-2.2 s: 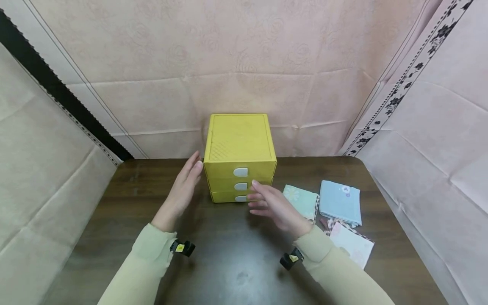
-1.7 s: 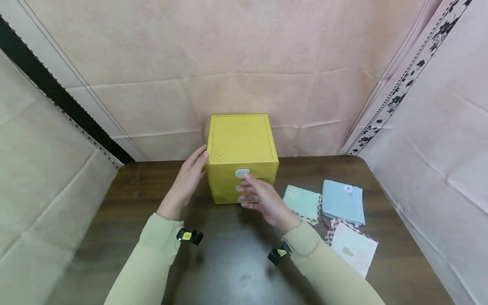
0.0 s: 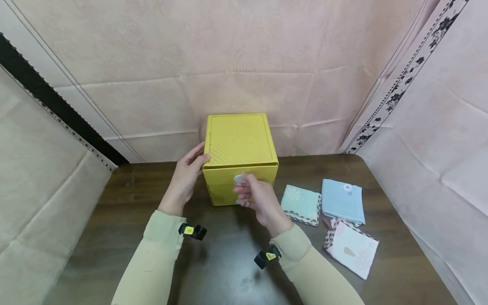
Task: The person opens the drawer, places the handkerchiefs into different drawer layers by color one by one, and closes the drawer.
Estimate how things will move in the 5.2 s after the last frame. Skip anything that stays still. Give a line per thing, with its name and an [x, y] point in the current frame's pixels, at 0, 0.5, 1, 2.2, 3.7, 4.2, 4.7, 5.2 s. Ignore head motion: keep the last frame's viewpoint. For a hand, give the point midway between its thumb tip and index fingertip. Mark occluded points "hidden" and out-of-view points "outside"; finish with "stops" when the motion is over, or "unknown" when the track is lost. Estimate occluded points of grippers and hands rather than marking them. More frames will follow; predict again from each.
yellow drawer with white handle: [240, 175] [242, 184] [242, 191] stops
right hand: [237, 179] [238, 197] [239, 209] [242, 217] [347, 230] [352, 237] stops

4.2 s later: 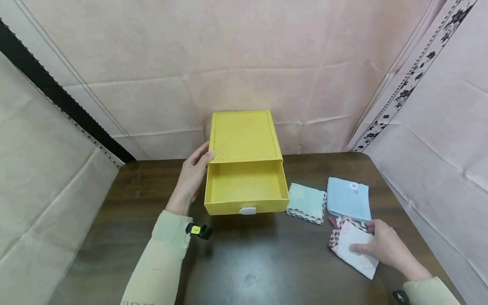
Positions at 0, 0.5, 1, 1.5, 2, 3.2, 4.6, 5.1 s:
pink handkerchief with checkered trim: [354, 247] [354, 247] [353, 248] [352, 255] [348, 251] [301, 167] [238, 184] [235, 187]
right hand: [358, 236] [357, 236] [355, 237] [349, 242] [353, 243] [307, 163] [248, 186] [250, 179]

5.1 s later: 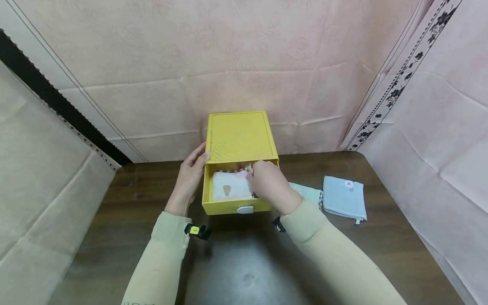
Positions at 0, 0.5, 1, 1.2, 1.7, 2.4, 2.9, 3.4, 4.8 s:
yellow drawer with white handle: [244, 194] [244, 194] [244, 194] [244, 194] [244, 194] [244, 194] [243, 194] [242, 190] [243, 170]
right hand: [247, 178] [249, 179] [251, 169] [256, 165] [257, 184] [249, 213] [244, 221] [244, 213] [240, 173]

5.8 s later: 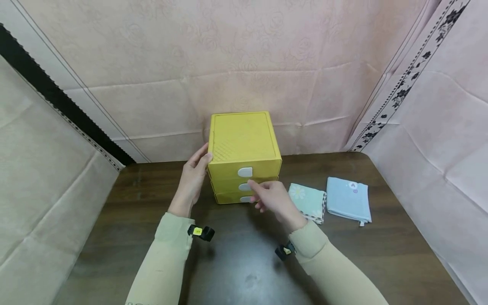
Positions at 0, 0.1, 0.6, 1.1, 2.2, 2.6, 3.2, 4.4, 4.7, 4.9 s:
yellow drawer with white handle: [245, 186] [245, 186] [245, 186] [245, 187] [244, 192] [245, 195] [246, 200] [247, 207] stops
right hand: [247, 189] [247, 191] [244, 191] [240, 189] [242, 201] [242, 207] [243, 217] [245, 230] stops

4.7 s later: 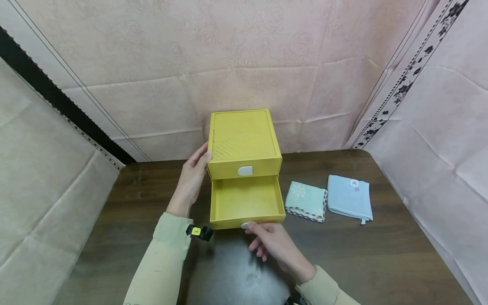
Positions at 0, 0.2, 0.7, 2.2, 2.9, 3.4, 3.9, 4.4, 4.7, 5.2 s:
green handkerchief with checkered trim: [307, 201] [307, 201] [307, 201] [303, 201] [303, 205] [304, 205] [304, 206] [306, 212] [311, 218] [321, 200]
right hand: [245, 229] [248, 230] [286, 219] [297, 191] [296, 196] [298, 198] [297, 200] [303, 198] [307, 208] [322, 195]

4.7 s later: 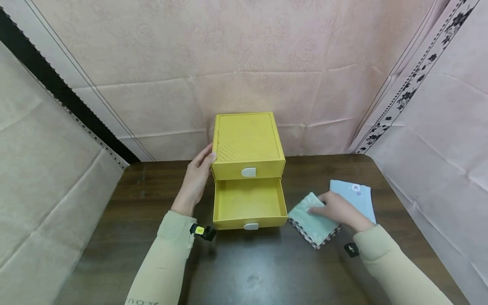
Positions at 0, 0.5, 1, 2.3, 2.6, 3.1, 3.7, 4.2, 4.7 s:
green handkerchief with checkered trim: [313, 220] [323, 202] [321, 185] [243, 191] [244, 192] [243, 196] stops
right hand: [309, 211] [324, 198] [324, 178] [242, 184] [247, 188] [248, 192] [251, 192] [254, 188] [265, 179]

